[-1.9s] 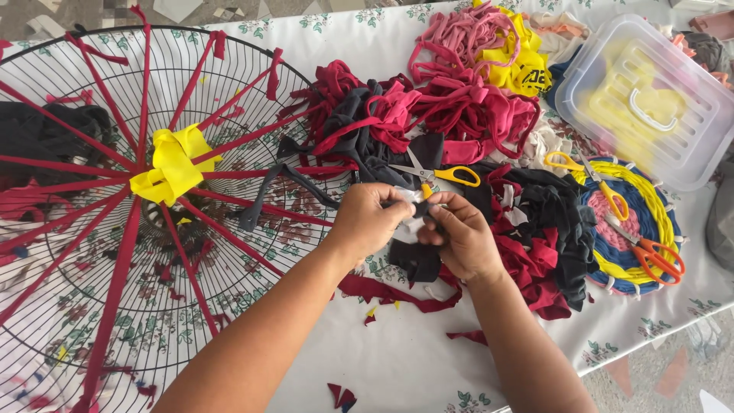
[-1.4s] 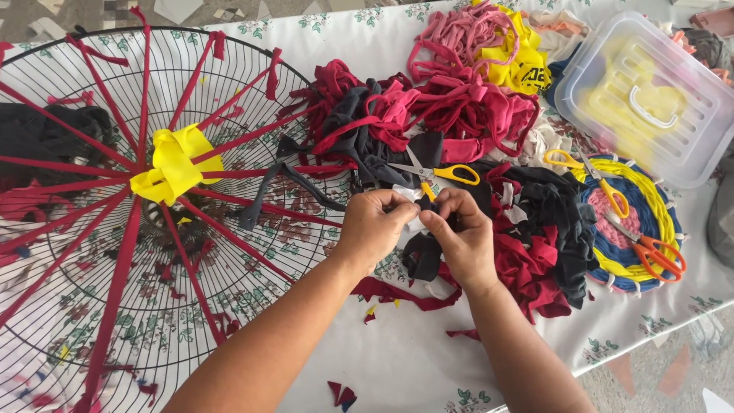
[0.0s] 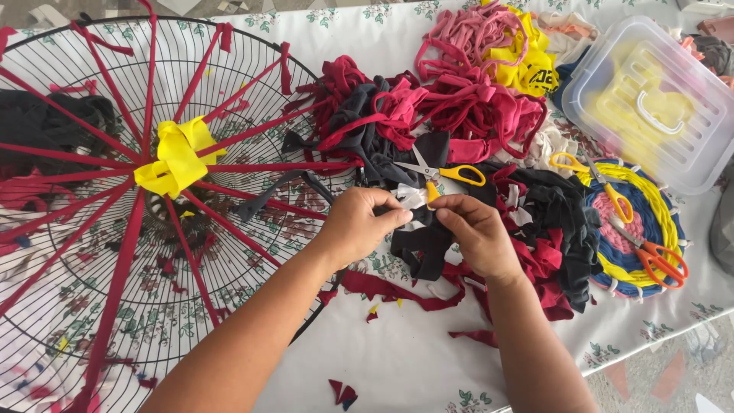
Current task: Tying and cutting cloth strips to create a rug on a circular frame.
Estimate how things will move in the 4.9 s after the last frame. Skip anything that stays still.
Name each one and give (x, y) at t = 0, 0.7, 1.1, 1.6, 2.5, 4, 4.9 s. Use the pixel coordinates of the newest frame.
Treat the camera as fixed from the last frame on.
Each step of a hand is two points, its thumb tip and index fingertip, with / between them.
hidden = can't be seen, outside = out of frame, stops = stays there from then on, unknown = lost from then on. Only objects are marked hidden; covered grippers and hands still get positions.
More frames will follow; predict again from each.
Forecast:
long dark cloth strip: (420, 218) (422, 226) (429, 234) (392, 247) (349, 200) (359, 233) (363, 259)
left hand: (401, 219)/(403, 221) (393, 212)/(393, 198) (430, 221)/(428, 242) (384, 241)/(364, 253) (294, 192)/(289, 191) (448, 237)/(413, 253) (405, 282)/(384, 299)
right hand: (442, 213)/(436, 206) (452, 209)/(449, 215) (444, 213)/(433, 227) (399, 251)/(416, 258) (430, 203)/(450, 217) (446, 193)/(432, 195) (458, 184)/(444, 179)

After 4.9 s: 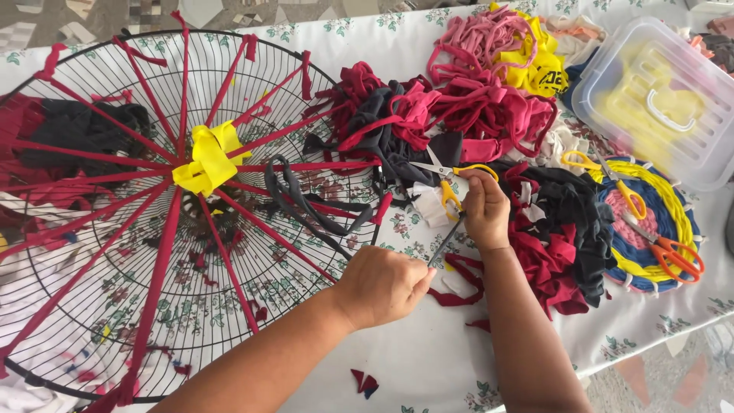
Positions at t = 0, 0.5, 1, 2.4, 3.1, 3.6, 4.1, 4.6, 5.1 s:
long dark cloth strip: (384, 252) (381, 202) (415, 203) (395, 218) (417, 244) (367, 215) (430, 192) (445, 204) (427, 249)
left hand: (425, 271)/(406, 288) (343, 200)/(333, 208) (421, 218)/(417, 191) (426, 220)/(421, 217) (409, 256)/(393, 263) (427, 228)/(419, 233) (427, 207)/(410, 228) (404, 206)/(392, 222) (423, 203)/(405, 224)
right hand: (475, 180)/(462, 176) (450, 207)/(446, 190) (440, 192)/(434, 195) (430, 194)/(409, 181) (515, 176)/(501, 169) (443, 191)/(410, 196) (478, 173)/(466, 173) (521, 168)/(525, 165) (456, 179)/(462, 218)

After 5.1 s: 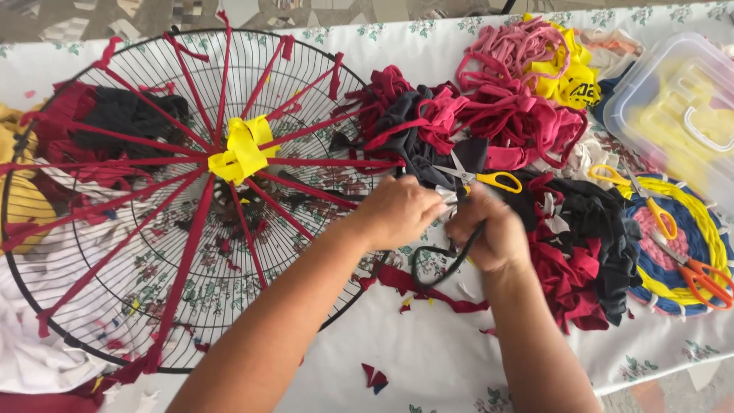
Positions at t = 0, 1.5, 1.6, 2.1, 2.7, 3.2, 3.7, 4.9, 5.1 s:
long dark cloth strip: (447, 247) (446, 220) (434, 225) (454, 216) (447, 230) (458, 218) (451, 240) (492, 206) (487, 156)
left hand: (446, 200)/(426, 221) (415, 212)/(398, 228) (426, 220)/(409, 234) (395, 207)/(376, 224) (419, 210)/(402, 232) (399, 205)/(374, 223) (448, 248)/(457, 164) (484, 204)/(505, 177) (477, 134)/(501, 127)
right hand: (481, 178)/(485, 218) (466, 183)/(482, 190) (435, 204)/(417, 198) (564, 177)/(574, 173) (466, 191)/(476, 180) (552, 181)/(564, 176) (452, 188)/(461, 175) (496, 211)/(499, 191) (543, 199)/(538, 191)

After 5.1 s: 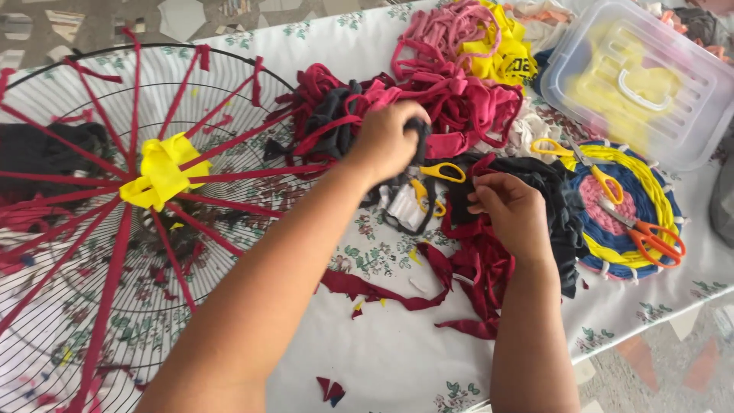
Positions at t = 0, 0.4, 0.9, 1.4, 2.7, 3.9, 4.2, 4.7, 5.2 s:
long dark cloth strip: (413, 155) (359, 154) (350, 119) stops
wide black cloth piece: (461, 201) (468, 204) (458, 182) (375, 189) (356, 201) (347, 199) (336, 198) (338, 197) (345, 197)
yellow-handled scissors: (424, 174) (424, 174) (424, 174) (393, 213) (403, 234) (401, 230) (402, 232) (405, 233) (402, 240)
left hand: (409, 132)/(431, 123) (354, 140)/(362, 135) (447, 193)/(472, 166) (378, 189)/(381, 182) (372, 193)/(359, 184) (359, 196)/(355, 195) (357, 189)/(344, 182) (362, 194)/(336, 174) (362, 195)/(327, 169)
right hand: (482, 190)/(477, 182) (468, 214)/(481, 205) (480, 184)/(481, 164) (403, 202)/(404, 193) (371, 261)/(376, 222) (365, 261)/(372, 221) (365, 261)/(366, 225) (368, 265)/(368, 224) (361, 268)/(365, 224)

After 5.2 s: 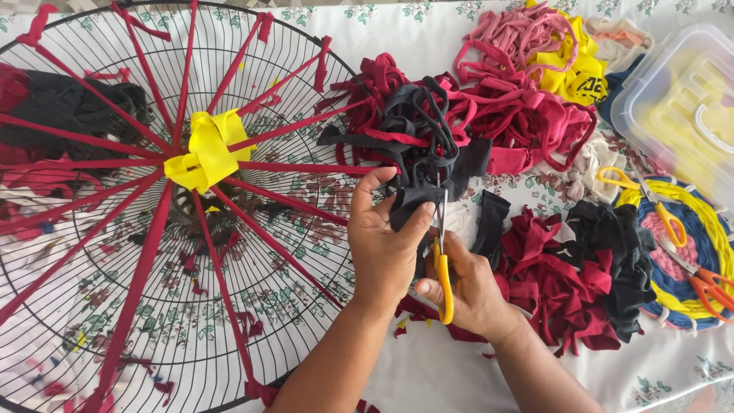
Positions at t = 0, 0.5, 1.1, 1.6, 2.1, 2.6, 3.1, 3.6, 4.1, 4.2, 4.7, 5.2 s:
wide black cloth piece: (413, 206) (412, 210) (408, 210) (419, 215) (425, 210) (429, 213) (429, 217) (425, 216) (428, 216) (429, 216) (427, 217) (446, 202)
yellow-handled scissors: (442, 255) (441, 245) (441, 245) (459, 248) (463, 249) (466, 250) (473, 250) (472, 249) (469, 249) (467, 251) (471, 250) (480, 234)
left hand: (437, 207)/(397, 172) (437, 209)/(391, 172) (424, 195)/(422, 196) (431, 207)/(431, 208) (438, 211)/(442, 218) (447, 217)/(446, 227) (443, 212)/(443, 215) (433, 210)/(437, 215) (440, 214)/(442, 214) (443, 215)/(445, 213) (439, 215)/(442, 212) (429, 200)/(413, 184)
right hand: (417, 286)/(422, 236) (413, 277)/(425, 231) (417, 278)/(423, 235) (441, 285)/(437, 237) (449, 291)/(443, 240) (453, 295)/(444, 245) (460, 293)/(451, 244) (459, 290)/(446, 248) (456, 292)/(448, 250) (452, 294)/(446, 248) (457, 287)/(449, 247) (462, 267)/(457, 236)

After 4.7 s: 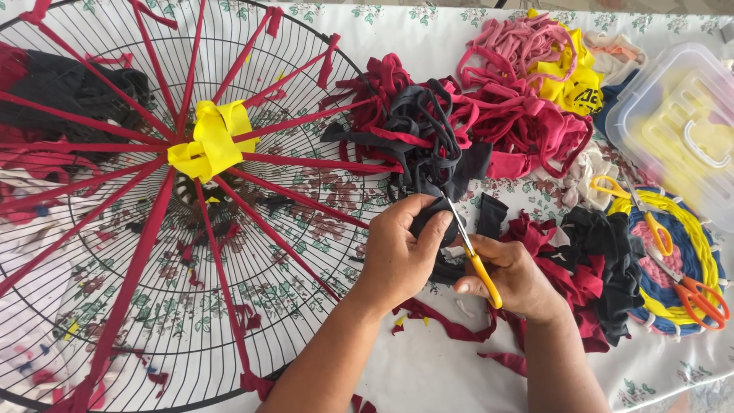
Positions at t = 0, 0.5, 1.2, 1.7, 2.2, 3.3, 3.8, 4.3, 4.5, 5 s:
wide black cloth piece: (435, 217) (450, 204) (442, 199) (421, 193) (415, 191) (404, 191) (402, 192) (401, 194) (403, 194) (407, 194)
yellow-handled scissors: (473, 252) (482, 237) (471, 242) (450, 250) stops
left hand: (448, 216)/(449, 213) (441, 199)/(425, 184) (439, 198)/(479, 200) (441, 199)/(429, 193) (442, 207)/(429, 195) (443, 206)/(399, 164) (442, 208)/(394, 161) (444, 208)/(399, 163) (444, 208)/(400, 163) (450, 207)/(406, 162)
right hand: (458, 289)/(451, 249) (464, 269)/(459, 239) (442, 268)/(447, 249) (427, 276)/(428, 258) (427, 276)/(428, 255) (424, 275)/(429, 260) (426, 276)/(434, 257) (431, 284)/(431, 262) (428, 283)/(432, 258) (426, 280)/(432, 257)

